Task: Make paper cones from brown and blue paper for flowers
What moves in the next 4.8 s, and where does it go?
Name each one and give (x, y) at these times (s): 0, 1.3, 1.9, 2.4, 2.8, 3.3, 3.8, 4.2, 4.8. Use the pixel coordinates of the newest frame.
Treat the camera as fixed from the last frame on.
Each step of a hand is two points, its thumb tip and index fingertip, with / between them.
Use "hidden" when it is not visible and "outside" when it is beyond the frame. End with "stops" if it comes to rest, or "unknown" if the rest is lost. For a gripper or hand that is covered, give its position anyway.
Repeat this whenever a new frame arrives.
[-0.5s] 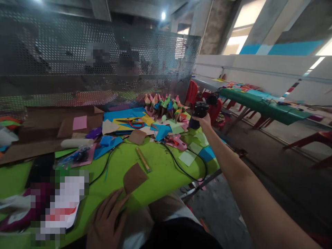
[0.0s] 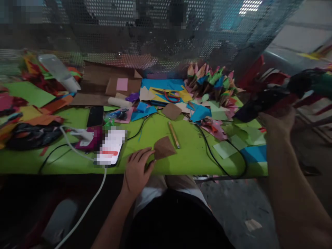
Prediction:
brown paper piece: (164, 147) (170, 148) (180, 162) (188, 122) (172, 109) (178, 115) (182, 115) (183, 112) (186, 114)
left hand: (152, 159)/(155, 151) (166, 149)/(162, 143) (180, 180)/(181, 161) (183, 122)/(187, 119) (175, 110)/(171, 108) (177, 114)/(175, 113) (181, 115)/(177, 115) (183, 115)/(176, 114) (186, 117)/(182, 116)
right hand: (259, 102)/(272, 99) (181, 149)/(176, 142) (184, 150)/(178, 145) unknown

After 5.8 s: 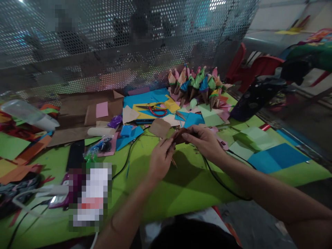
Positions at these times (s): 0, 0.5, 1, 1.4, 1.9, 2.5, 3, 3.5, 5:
brown paper piece: (178, 136) (178, 138) (179, 140) (179, 140) (179, 141) (180, 142) (180, 142) (179, 142) (171, 132)
pink hot glue gun: (218, 139) (218, 139) (218, 139) (218, 139) (218, 139) (218, 139) (218, 139) (218, 139) (217, 132)
left hand: (174, 144)/(178, 139) (174, 143)/(178, 135) (173, 143)/(180, 135) (171, 146)/(181, 134) (172, 146)/(180, 135) (171, 148)/(178, 137) (171, 146)/(175, 141) (170, 146)/(174, 143) (163, 138)/(166, 137)
right hand: (181, 135)/(186, 139) (181, 138)/(188, 142) (183, 140)/(192, 145) (183, 139)/(192, 144) (181, 138)/(183, 143) (180, 137)/(183, 142) (183, 135)/(185, 141) (186, 134)/(186, 139) (221, 134)/(222, 127)

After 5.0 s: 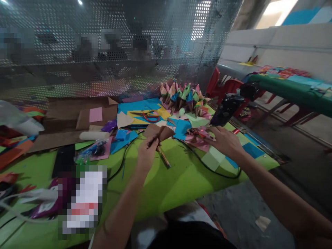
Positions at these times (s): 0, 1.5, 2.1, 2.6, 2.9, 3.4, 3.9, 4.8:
brown paper piece: (165, 134) (175, 143) (176, 144) (177, 142) (177, 142) (176, 144) (173, 147) (174, 149)
left hand: (158, 140)/(161, 139) (164, 142)/(165, 140) (167, 144)/(165, 143) (165, 143)/(161, 142) (166, 143)/(161, 144) (165, 141)/(163, 140) (161, 147)/(163, 145) (173, 148)/(176, 146)
right hand: (205, 137)/(205, 131) (180, 142)/(178, 139) (180, 141)/(178, 142) (182, 140)/(180, 140) (183, 140)/(180, 140) (179, 142)/(178, 143) (179, 145)/(177, 146) (170, 148)/(174, 147)

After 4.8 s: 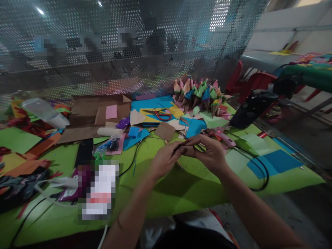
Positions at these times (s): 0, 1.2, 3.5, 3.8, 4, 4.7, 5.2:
brown paper piece: (187, 150) (190, 146) (185, 148) (192, 145) (194, 143) (192, 145) (191, 146)
left hand: (186, 149)/(189, 147) (181, 144)/(184, 144) (185, 150)/(192, 150) (181, 145)/(187, 143) (180, 144)/(182, 141) (181, 145)/(175, 144) (179, 145)/(174, 143)
right hand: (183, 149)/(187, 148) (196, 142)/(193, 141) unknown

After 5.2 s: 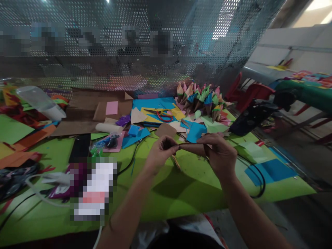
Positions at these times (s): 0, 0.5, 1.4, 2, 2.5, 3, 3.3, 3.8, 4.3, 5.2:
brown paper piece: (193, 149) (194, 149) (191, 151) (193, 149) (193, 148) (187, 154) (186, 155) (187, 153) (196, 145) (194, 146)
left hand: (182, 147)/(176, 145) (182, 147)/(180, 147) (194, 157)/(194, 143) (185, 147)/(186, 146) (178, 143)/(174, 148) (177, 151)/(175, 150) (174, 152)/(174, 149) (173, 152)/(174, 149) (182, 145)/(181, 145) (179, 144)/(177, 147)
right hand: (202, 144)/(198, 144) (202, 144)/(198, 145) (195, 146)/(189, 148) (200, 145)/(193, 146) (202, 143)/(196, 144) (194, 152)/(187, 154) (192, 155)/(183, 157) (195, 149)/(188, 152) (201, 145)/(198, 140) (199, 145)/(195, 142)

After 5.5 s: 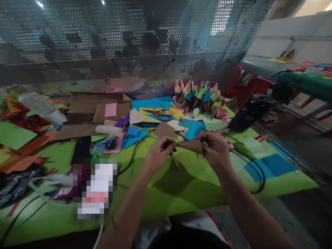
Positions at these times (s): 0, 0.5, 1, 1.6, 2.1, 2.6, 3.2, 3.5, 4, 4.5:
brown paper piece: (191, 145) (193, 144) (191, 144) (190, 148) (186, 152) (182, 149) (184, 145) (180, 142) (179, 149) (172, 147)
left hand: (177, 143)/(175, 147) (177, 142)/(174, 145) (176, 141)/(172, 144) (180, 144)/(178, 151) (192, 158)/(189, 151) (186, 153)/(186, 148) (177, 145)/(178, 146) (173, 144)/(174, 141) (181, 145)/(174, 139) (176, 141)/(174, 143)
right hand: (197, 144)/(195, 142) (198, 143)/(198, 143) (199, 144)/(197, 143) (197, 144)/(192, 146) (185, 148)/(183, 151) (186, 146)/(184, 143) (192, 141)/(187, 140) (190, 140)/(189, 137) (186, 145)/(184, 146) (181, 154)/(178, 145)

